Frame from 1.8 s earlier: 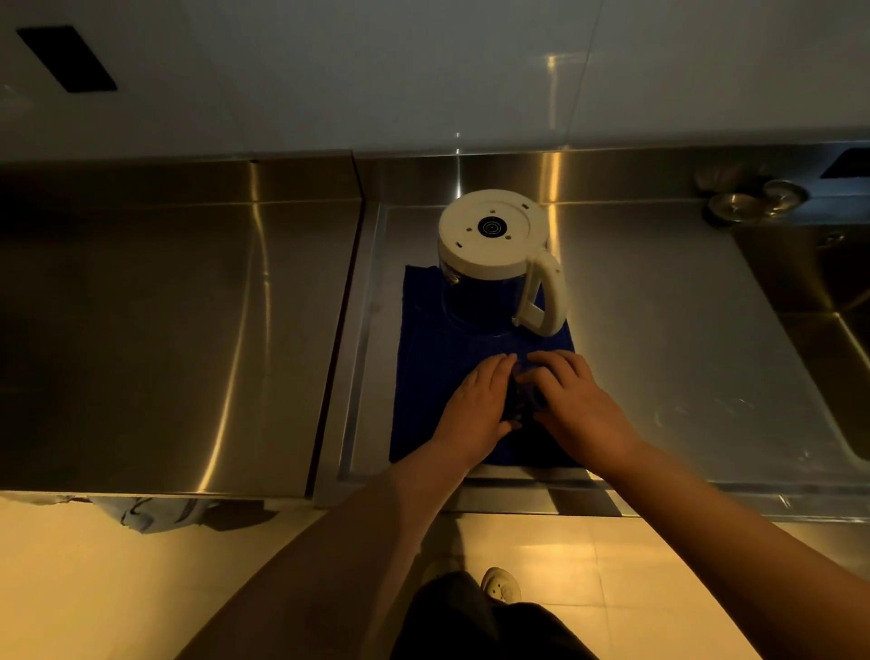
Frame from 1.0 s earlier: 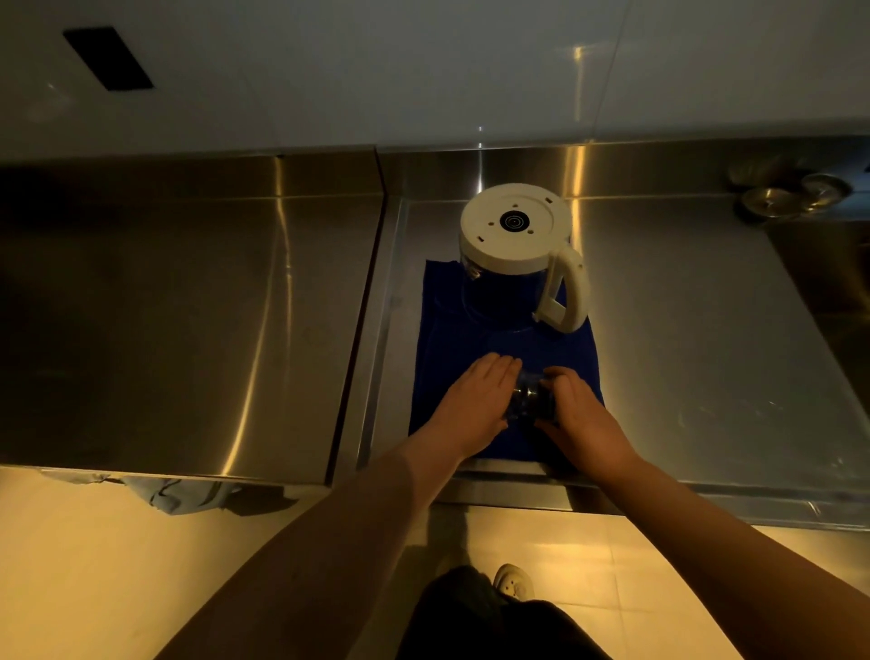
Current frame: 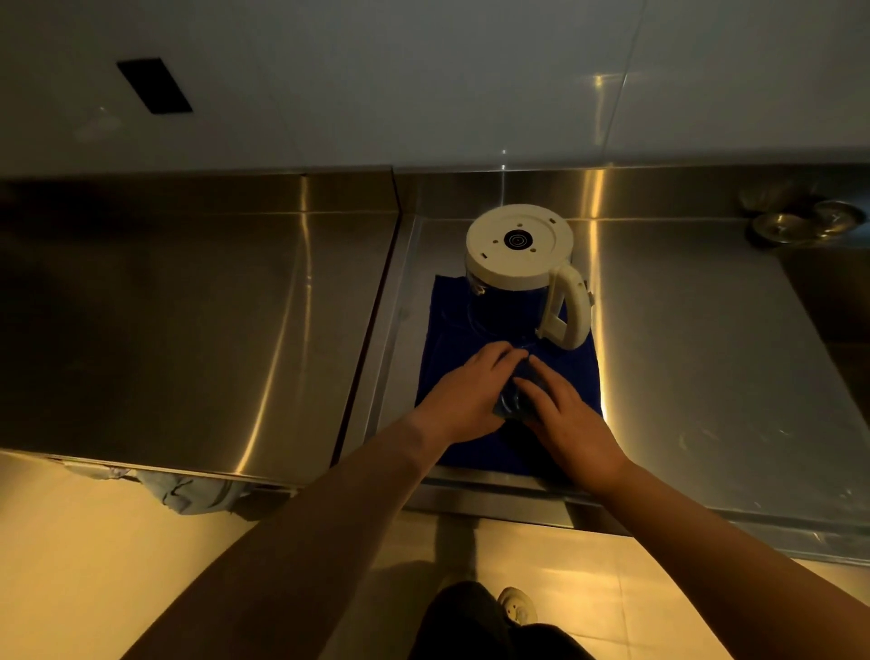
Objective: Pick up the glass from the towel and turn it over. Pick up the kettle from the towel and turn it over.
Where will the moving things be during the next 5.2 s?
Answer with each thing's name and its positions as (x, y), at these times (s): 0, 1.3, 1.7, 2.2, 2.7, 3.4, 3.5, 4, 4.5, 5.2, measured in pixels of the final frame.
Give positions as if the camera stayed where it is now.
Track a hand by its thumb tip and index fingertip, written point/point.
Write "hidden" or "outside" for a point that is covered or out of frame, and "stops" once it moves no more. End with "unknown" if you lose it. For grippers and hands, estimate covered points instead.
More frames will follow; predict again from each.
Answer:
glass kettle with cream base and handle: (518, 276) (518, 276) (518, 276) (518, 276) (510, 254) (517, 282) (518, 282) (502, 271) (501, 274) (510, 282)
left hand: (514, 409)/(523, 344) (517, 332)/(536, 272) (516, 332)/(539, 276) (523, 313)/(533, 255) (534, 305)/(516, 245) (503, 309)/(506, 273) (504, 309)/(507, 274) (497, 265)/(523, 229) (508, 265)/(534, 214) (520, 276)/(522, 248)
right hand: (516, 414)/(514, 366) (593, 349)/(547, 321) (600, 349)/(561, 338) (618, 314)/(580, 319) (571, 278)/(535, 266) (546, 312)/(524, 264) (542, 317)/(518, 264) (536, 281)/(532, 234) (541, 286)/(529, 238) (556, 293)/(522, 235)

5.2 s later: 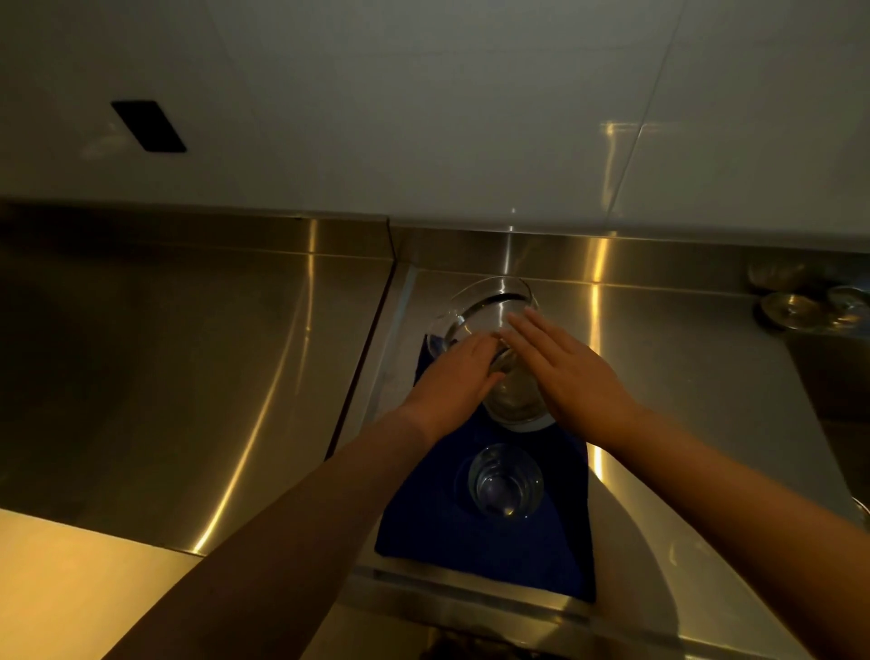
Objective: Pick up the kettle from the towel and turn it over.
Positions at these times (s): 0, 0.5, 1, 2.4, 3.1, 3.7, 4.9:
clear drinking glass: (506, 482) (506, 482) (506, 482) (487, 479) (198, 518) outside outside
glass kettle with cream base and handle: (500, 354) (531, 364) (542, 369) (534, 371) (269, 399) (33, 408) outside
left hand: (505, 371)/(510, 338) (549, 399)/(553, 374) (544, 428)/(551, 389) (505, 498)/(497, 429) (210, 522)/(201, 453) outside outside
right hand: (543, 389)/(509, 329) (570, 424)/(554, 369) (570, 431)/(564, 394) (531, 409)/(529, 407) (224, 451)/(217, 439) outside outside

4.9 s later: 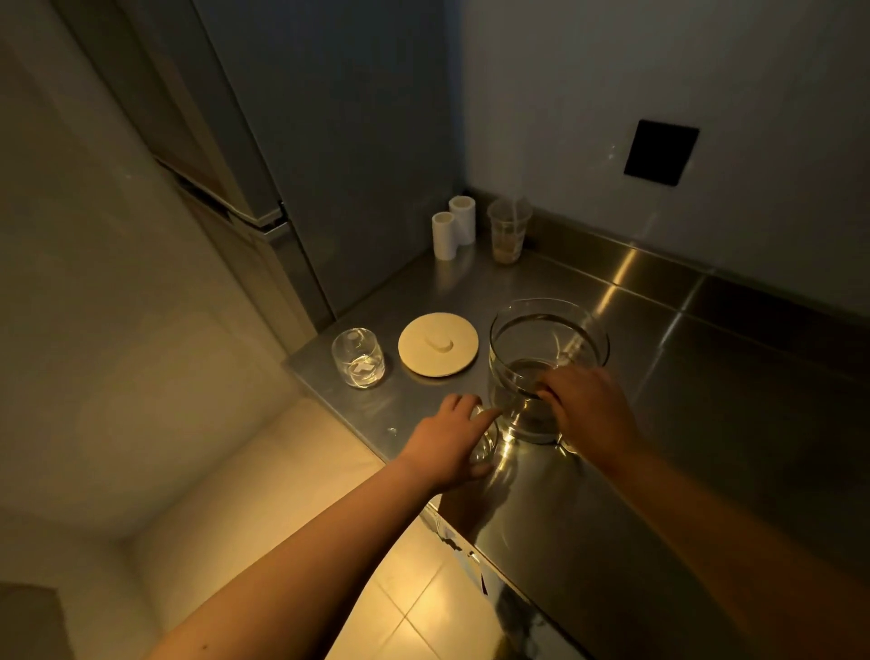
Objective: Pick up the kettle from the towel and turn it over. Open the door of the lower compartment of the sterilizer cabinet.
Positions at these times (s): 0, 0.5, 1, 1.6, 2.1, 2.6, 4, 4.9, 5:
clear drinking glass: (481, 435) (478, 417) (477, 417) (467, 426) stops
glass kettle with cream base and handle: (544, 367) (538, 349) (537, 349) (535, 358) stops
metal-framed glass cabinet door: hidden hidden hidden hidden (245, 288) (245, 288) (230, 285) (184, 308) (170, 313)
left hand: (491, 460)/(499, 397) (486, 438)/(492, 381) (485, 441)/(490, 383) (489, 419)/(479, 365) (358, 381)/(360, 331) (254, 322)/(257, 282) (200, 230)/(211, 196) (144, 264)/(157, 227) (131, 268)/(146, 232)
right hand: (544, 393)/(537, 393) (530, 367)/(526, 369) (530, 365)/(526, 368) (494, 364)/(491, 344) (366, 345)/(369, 321) (251, 301)/(256, 281) (218, 239)/(222, 206) (173, 249)/(177, 242) (162, 255)/(169, 237)

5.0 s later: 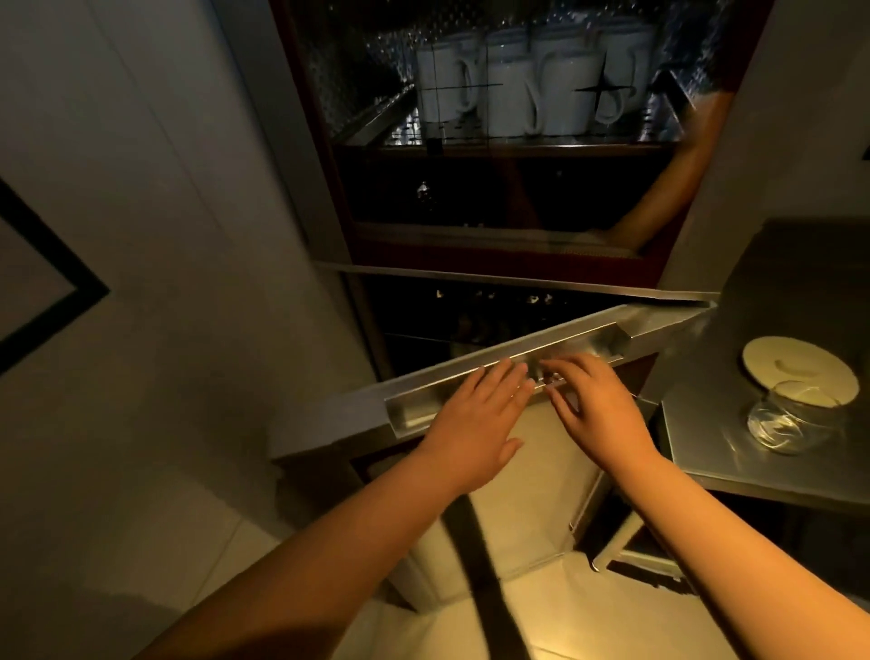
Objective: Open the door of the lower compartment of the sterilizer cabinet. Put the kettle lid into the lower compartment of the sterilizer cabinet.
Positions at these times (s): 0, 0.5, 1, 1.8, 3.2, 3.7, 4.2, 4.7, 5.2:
metal-framed glass cabinet door: (495, 476) (526, 542) (630, 636) (663, 588) hidden hidden hidden hidden hidden
round cream kettle lid: (799, 370) (799, 370) (799, 370) (799, 370) (799, 370) (797, 371) (793, 374) (791, 366) (846, 337)
left hand: (525, 429)/(529, 367) (587, 469)/(602, 401) (659, 503)/(680, 420) (724, 404)/(771, 366) (856, 361)/outside (810, 375)/(836, 365) (798, 378)/(824, 366) (792, 373)/(819, 358) (847, 354)/outside
right hand: (547, 392)/(542, 363) (589, 431)/(596, 385) (657, 472)/(673, 416) (727, 406)/(730, 360) outside outside outside outside outside

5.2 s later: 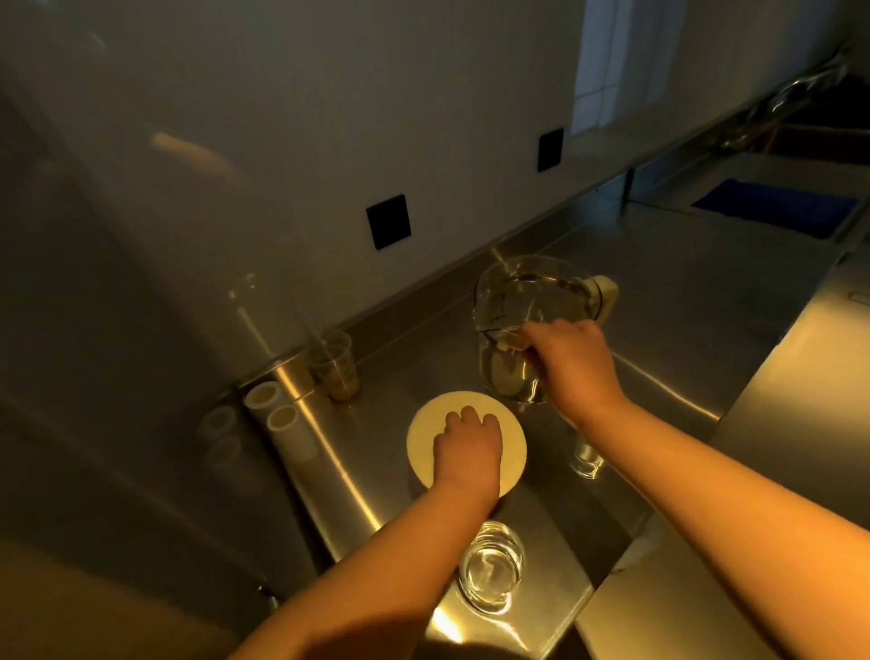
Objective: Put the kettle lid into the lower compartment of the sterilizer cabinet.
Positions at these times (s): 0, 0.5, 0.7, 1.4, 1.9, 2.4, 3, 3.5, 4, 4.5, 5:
glass kettle with cream base and handle: (533, 327) (657, 403) (817, 598) hidden hidden outside outside outside outside outside outside
round cream kettle lid: (466, 445) (499, 586) outside hidden hidden hidden outside outside outside outside outside
left hand: (478, 466)/(479, 417) (497, 653)/(538, 530) outside unknown
right hand: (523, 362)/(518, 351) (662, 500)/(653, 473) outside unknown

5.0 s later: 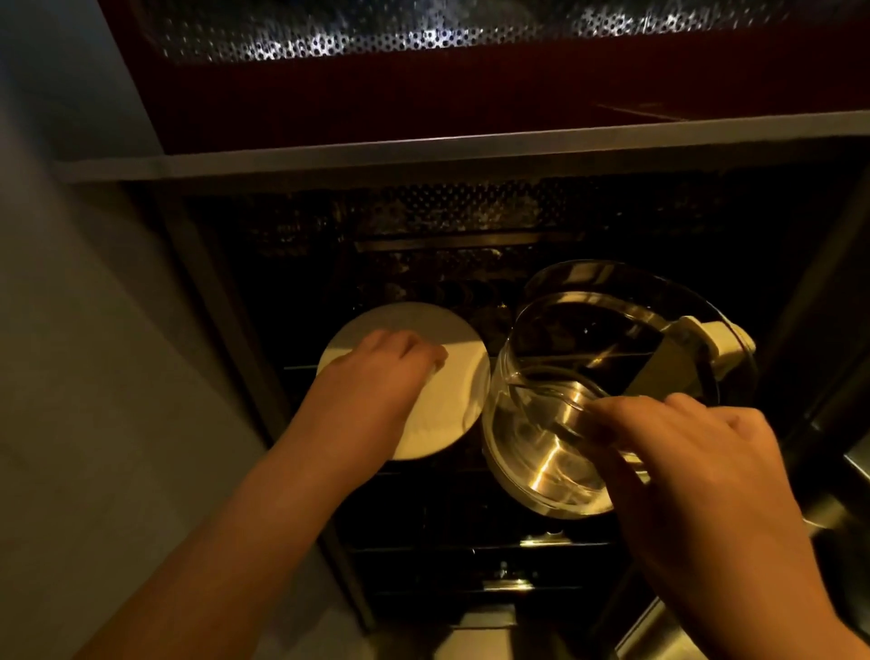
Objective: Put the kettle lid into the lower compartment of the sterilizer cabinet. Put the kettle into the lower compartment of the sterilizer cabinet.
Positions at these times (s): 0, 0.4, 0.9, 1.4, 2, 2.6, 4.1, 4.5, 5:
glass kettle with cream base and handle: (605, 388) (598, 394) (601, 397) (596, 402) (591, 403) (592, 404) (512, 499) (491, 472) (468, 456)
round cream kettle lid: (404, 380) (410, 371) (421, 367) (426, 350) (413, 337) (400, 323) (407, 314) stops
left hand: (411, 383)/(452, 328) (423, 383)/(452, 323) (425, 367)/(455, 320) (419, 343)/(438, 315) (451, 355)/(441, 344) (426, 343)/(432, 309) (531, 355)/(494, 391) (463, 311)/(446, 366) (403, 316)/(418, 343)
right hand: (593, 468)/(580, 429) (580, 458)/(569, 425) (577, 459)/(566, 427) (577, 461)/(564, 433) (576, 475)/(560, 432) (575, 464)/(564, 427) (582, 475)/(550, 401) (592, 555)/(555, 458) (589, 527)/(561, 457)

